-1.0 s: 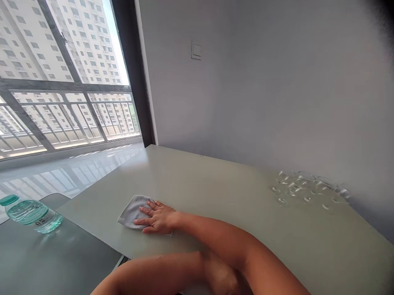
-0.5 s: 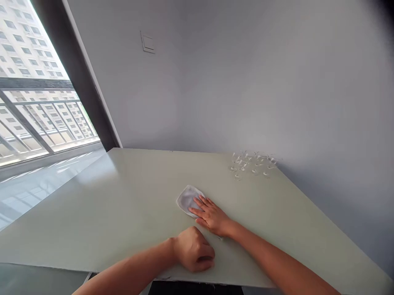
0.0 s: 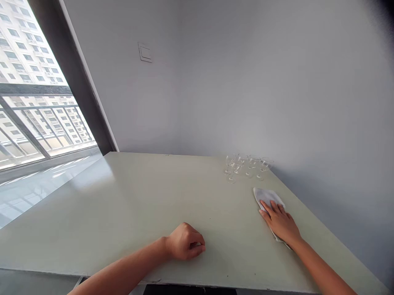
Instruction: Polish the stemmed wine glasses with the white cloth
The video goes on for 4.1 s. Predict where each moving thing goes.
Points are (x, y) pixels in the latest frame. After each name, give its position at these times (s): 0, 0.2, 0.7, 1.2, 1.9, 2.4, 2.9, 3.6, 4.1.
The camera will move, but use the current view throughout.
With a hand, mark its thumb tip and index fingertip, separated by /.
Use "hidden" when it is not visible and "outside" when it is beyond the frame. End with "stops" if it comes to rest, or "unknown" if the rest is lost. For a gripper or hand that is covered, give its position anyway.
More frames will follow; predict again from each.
white cloth: (270, 209) (264, 206) (255, 205) stops
clear stemmed wine glass: (232, 170) (232, 170) (234, 170) (228, 172) (218, 180) (220, 182) (222, 184) (223, 207) (217, 217)
left hand: (202, 249)/(202, 250) (203, 251)/(203, 251) (203, 250)/(203, 250) (202, 236)/(202, 239) (212, 210)/(206, 197) (210, 210)/(207, 200) (207, 208)/(206, 198) (199, 204)/(195, 194) (194, 196)/(195, 198)
right hand: (260, 211)/(261, 201) (252, 201)/(255, 196) (232, 176)/(234, 173) (220, 178)/(222, 177) (210, 192)/(209, 188) (211, 195)/(210, 190) (210, 196)/(210, 192) (207, 205)/(208, 203) (204, 206)/(202, 204)

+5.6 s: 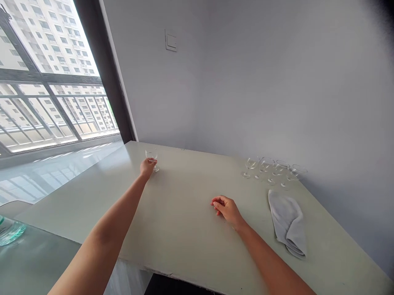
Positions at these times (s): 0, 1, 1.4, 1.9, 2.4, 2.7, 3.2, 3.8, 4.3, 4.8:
clear stemmed wine glass: (249, 167) (216, 168) (179, 180) (147, 167) stops
clear stemmed wine glass: hidden (263, 169) (263, 169) (263, 169) (263, 168) (262, 167) (220, 174) (164, 188) (137, 179) (137, 177)
left hand: (157, 162)/(154, 160) (180, 180)/(181, 176) (183, 182)/(183, 180) (152, 170)/(151, 170) (152, 170)/(150, 169) (145, 176)/(146, 171) (180, 188)/(183, 184) (169, 187)/(168, 185) (144, 181)/(142, 180) (136, 186)/(132, 177)
right hand: (215, 203)/(213, 203) (209, 176)/(210, 172) (191, 191)/(191, 179) (242, 185)/(241, 181) (256, 178)/(262, 173) (253, 173)/(258, 172) (214, 182)/(215, 180) (189, 198)/(186, 188) (251, 183)/(248, 180) (269, 178)/(272, 175)

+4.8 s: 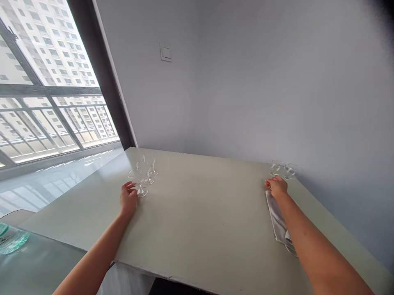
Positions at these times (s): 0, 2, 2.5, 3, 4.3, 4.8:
clear stemmed wine glass: (275, 172) (131, 166) stops
wide stemmed wine glass: (291, 172) (291, 172) (276, 171) (262, 170) (120, 180) (124, 176)
left hand: (136, 191)/(132, 182) (138, 172)/(136, 173) (126, 180)/(124, 175) (96, 185)/(83, 182) (130, 180)/(131, 183) (134, 180)/(131, 182)
right hand: (266, 178)/(269, 175) (282, 203)/(280, 200) unknown

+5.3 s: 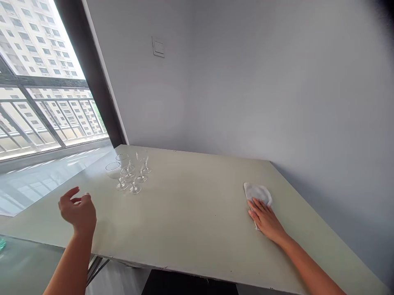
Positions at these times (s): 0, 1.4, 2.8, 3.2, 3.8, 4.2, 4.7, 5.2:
white cloth: (259, 200) (261, 192) (250, 199) (247, 201) (194, 176) (259, 173) (274, 213) (215, 219)
left hand: (88, 196)/(76, 191) (188, 251)/(197, 247) unknown
right hand: (248, 212)/(247, 201) (260, 200)/(258, 192) (251, 211)/(249, 201) (248, 213)/(245, 201) (195, 184)/(192, 178) (253, 177)/(253, 172) (274, 226)/(270, 211) (223, 226)/(213, 217)

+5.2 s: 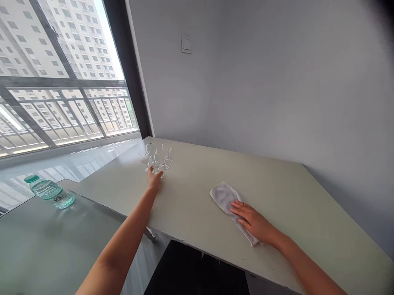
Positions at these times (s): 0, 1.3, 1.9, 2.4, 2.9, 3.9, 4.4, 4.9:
white cloth: (231, 208) (252, 202) (219, 195) (224, 198) (233, 206) (243, 188) (231, 199) (219, 195)
clear stemmed wine glass: (156, 165) (211, 172) (211, 179) (220, 183) (229, 189) (222, 186) (226, 190) (222, 178)
left hand: (163, 171)/(155, 166) (211, 179)/(209, 174) (212, 187)/(208, 176) (217, 188)/(221, 178) (220, 197)/(219, 184) (211, 195)/(208, 200) (217, 200)/(212, 203) (224, 191)/(223, 185)
right hand: (239, 218)/(229, 209) (259, 191)/(257, 192) (218, 190)/(213, 188) (223, 182)/(219, 185) (229, 192)/(226, 193) (251, 191)/(246, 181) (226, 180)/(229, 194) (229, 187)/(220, 186)

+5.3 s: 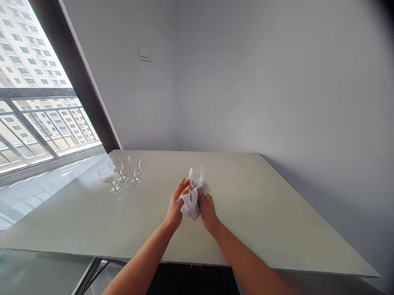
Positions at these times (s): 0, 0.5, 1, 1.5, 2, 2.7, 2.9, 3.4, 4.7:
white cloth: (194, 201) (214, 193) (206, 187) (189, 211) (189, 211) (189, 211) (189, 211) (187, 211) (198, 208)
clear stemmed wine glass: (131, 171) (131, 171) (131, 171) (131, 171) (131, 171) (131, 171) (131, 171) (132, 172) (194, 201)
clear stemmed wine glass: (196, 180) (183, 177) (179, 176) (180, 170) (232, 162) (242, 159) stops
left hand: (191, 189)/(189, 179) (188, 173)/(182, 167) (180, 170)/(173, 168) (190, 169)/(182, 161) (187, 187)/(182, 178) (166, 183)/(162, 180) (141, 180)/(131, 179) (141, 175)/(135, 172) (189, 207)/(190, 202)
right hand: (198, 190)/(192, 194) (216, 184)/(213, 187) (201, 191)/(193, 193) (195, 189)/(195, 187) (228, 170)/(227, 174) (240, 168)/(240, 171) (241, 170)/(241, 169) (191, 213)/(180, 217) (199, 214)/(199, 219)

